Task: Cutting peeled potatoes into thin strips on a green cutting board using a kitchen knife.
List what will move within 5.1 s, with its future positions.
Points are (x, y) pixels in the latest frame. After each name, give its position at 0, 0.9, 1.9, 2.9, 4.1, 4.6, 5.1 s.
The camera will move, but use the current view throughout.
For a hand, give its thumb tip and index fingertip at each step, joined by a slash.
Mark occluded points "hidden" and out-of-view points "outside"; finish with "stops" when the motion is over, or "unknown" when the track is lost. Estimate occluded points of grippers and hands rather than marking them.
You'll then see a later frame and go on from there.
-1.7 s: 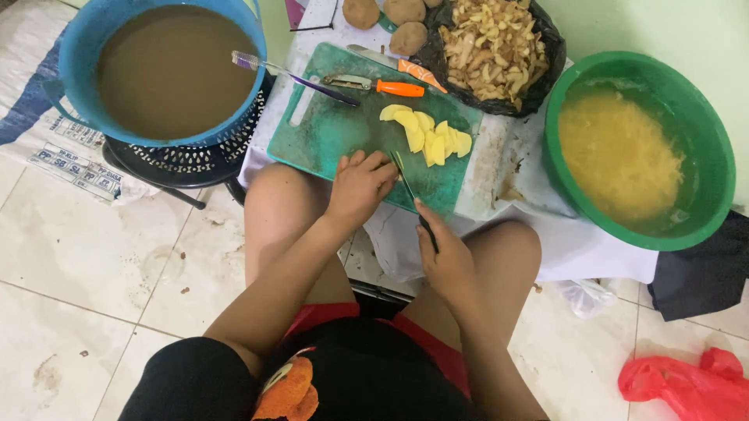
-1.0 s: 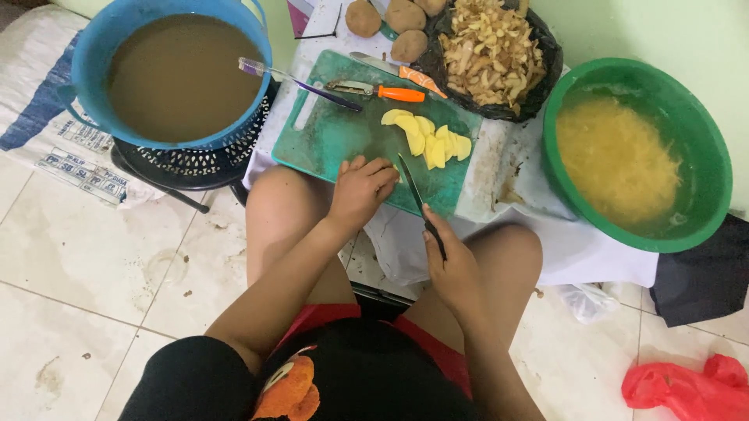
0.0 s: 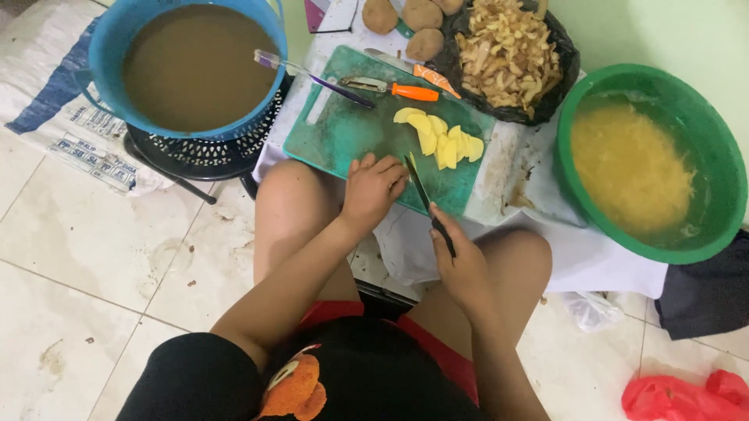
black-handled kitchen knife: (429, 207) (424, 204) (424, 207) (452, 214) (638, 194) (575, 168) (468, 196)
thin potato strips: (411, 161) (412, 162) (412, 162) (416, 165) (646, 200) hidden hidden
left hand: (411, 167)/(396, 185) (406, 174)/(402, 177) (402, 175)/(401, 177) (410, 167)/(409, 164) (418, 176)/(408, 156) (408, 167)/(403, 157) (416, 136)/(427, 126)
right hand: (437, 229)/(433, 203) (431, 228)/(426, 202) (432, 232)/(427, 207) (469, 223)/(459, 203) (625, 213)/(641, 187) (574, 197)/(585, 175) (473, 224)/(475, 204)

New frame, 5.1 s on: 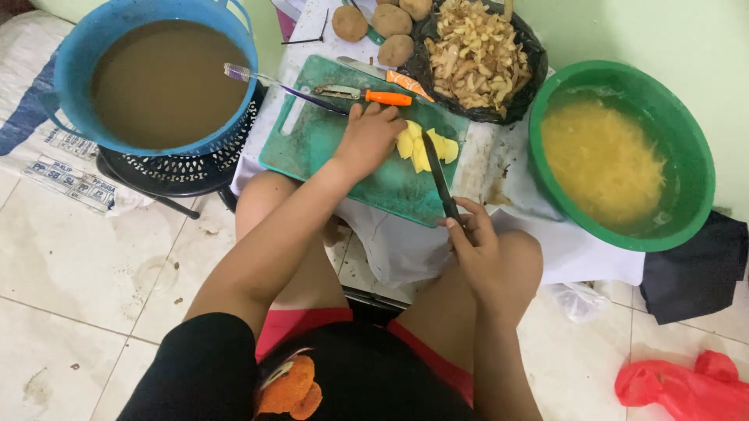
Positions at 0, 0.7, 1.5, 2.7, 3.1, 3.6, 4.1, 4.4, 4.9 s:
black-handled kitchen knife: (445, 193) (414, 200) (404, 195) (408, 214) (408, 214) (413, 215) (426, 214) stops
half-moon potato slice: hidden (380, 165) (382, 174) (376, 179) (375, 178) (374, 178) (373, 183) (373, 185) (386, 180)
left hand: (393, 139)/(403, 129) (382, 166)/(382, 151) (388, 187)/(383, 166) (385, 182)/(376, 176) (384, 180)/(379, 176) (381, 182)/(378, 174) (381, 188)/(378, 182) (383, 193)/(382, 186) (384, 181)/(387, 174)
right hand: (452, 220)/(452, 201) (422, 227)/(421, 208) (412, 217)/(410, 190) (413, 240)/(411, 212) (414, 239)/(411, 211) (422, 244)/(412, 216) (429, 246)/(425, 214) (423, 245)/(420, 215) (421, 249)/(427, 219)

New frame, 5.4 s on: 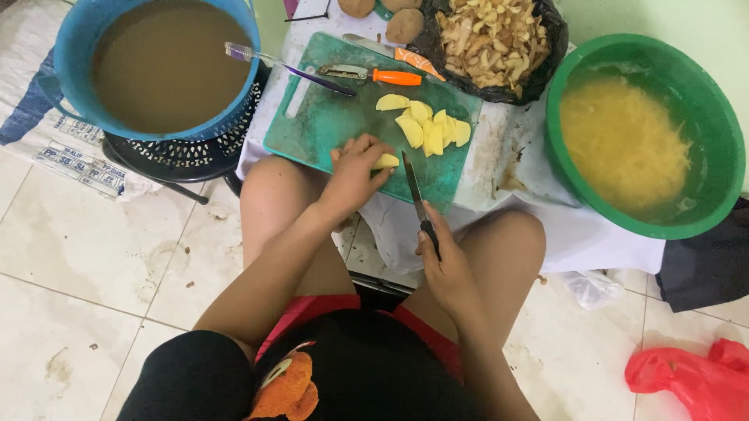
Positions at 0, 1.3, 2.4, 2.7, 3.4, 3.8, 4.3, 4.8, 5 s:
black-handled kitchen knife: (420, 207) (410, 203) (455, 109) (453, 103) (472, 132) (440, 194) (422, 208) (417, 199) (414, 198)
left hand: (391, 170)/(394, 155) (388, 170)/(386, 160) (431, 72)/(420, 30) (435, 69)/(421, 35) (427, 51)/(428, 40) (384, 175)/(377, 155) (380, 164)/(391, 159) (377, 169)/(394, 168) (379, 170)/(394, 167)
right hand: (425, 233)/(423, 202) (416, 232)/(411, 204) (469, 100)/(457, 106) (464, 97)/(451, 99) (487, 136)/(469, 136) (446, 211)/(452, 194) (424, 231)/(427, 211) (424, 223)/(420, 196) (420, 225)/(416, 195)

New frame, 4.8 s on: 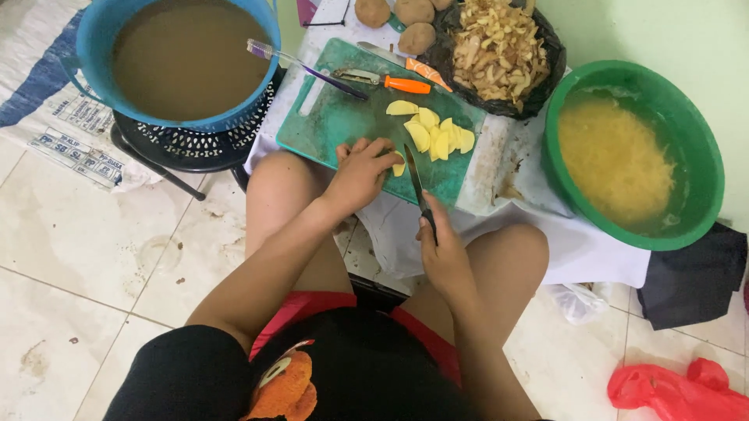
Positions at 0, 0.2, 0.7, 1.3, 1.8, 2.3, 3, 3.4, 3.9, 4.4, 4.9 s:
black-handled kitchen knife: (421, 196) (418, 195) (410, 179) (413, 188) (418, 196) (410, 176) (417, 189) (410, 175) (415, 186) (409, 176) (420, 195)
right hand: (427, 219)/(424, 193) (423, 221)/(420, 192) (414, 202)/(409, 176) (418, 211)/(416, 186) (421, 217)/(419, 190) (414, 199)/(412, 175) (425, 212)/(420, 187) (416, 194)/(413, 173) (420, 208)/(419, 180) (417, 199)/(416, 199) (427, 212)/(429, 221)

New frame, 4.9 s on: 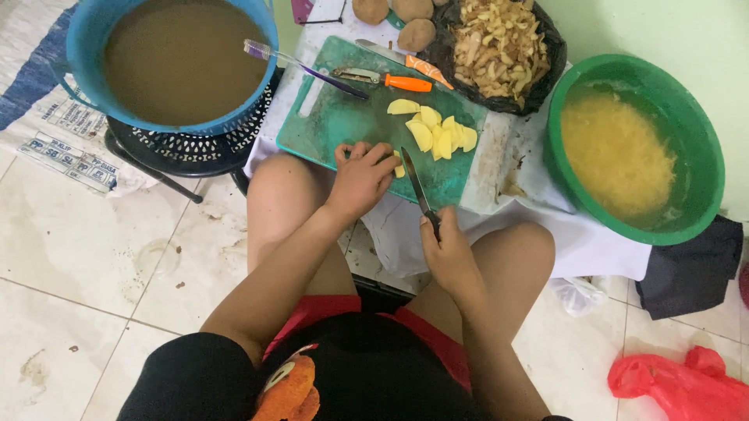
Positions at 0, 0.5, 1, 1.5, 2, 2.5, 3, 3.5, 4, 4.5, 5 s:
black-handled kitchen knife: (421, 198) (419, 195) (420, 190) (413, 185) (420, 197) (409, 181) (418, 191) (410, 185) (413, 196) (410, 186) (410, 193)
right hand: (428, 215)/(430, 224) (431, 216)/(427, 217) (427, 217)/(426, 190) (419, 218)/(417, 190) (426, 226)/(425, 197) (418, 215)/(416, 185) (427, 224)/(423, 192) (420, 220)/(415, 189) (421, 229)/(419, 200) (420, 219)/(417, 189) (418, 230)/(414, 200)

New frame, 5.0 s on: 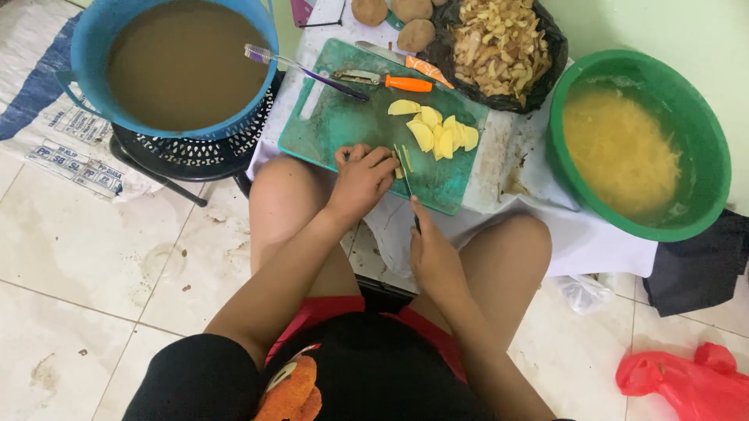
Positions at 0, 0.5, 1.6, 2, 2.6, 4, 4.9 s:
half-moon potato slice: (398, 168) (399, 169) (398, 168) (397, 168) (398, 168) (397, 162) (408, 156)
left hand: (395, 167)/(402, 165) (393, 166)/(402, 163) (392, 168)/(398, 167) (391, 168)/(400, 166) (390, 163)/(395, 169) (386, 167)/(397, 167) (403, 194)/(408, 176)
right hand: (418, 231)/(415, 201) (422, 228)/(418, 196) (416, 226)/(413, 195) (411, 217)/(409, 187) (415, 229)/(413, 198) (413, 223)/(411, 193) (431, 229)/(430, 200)

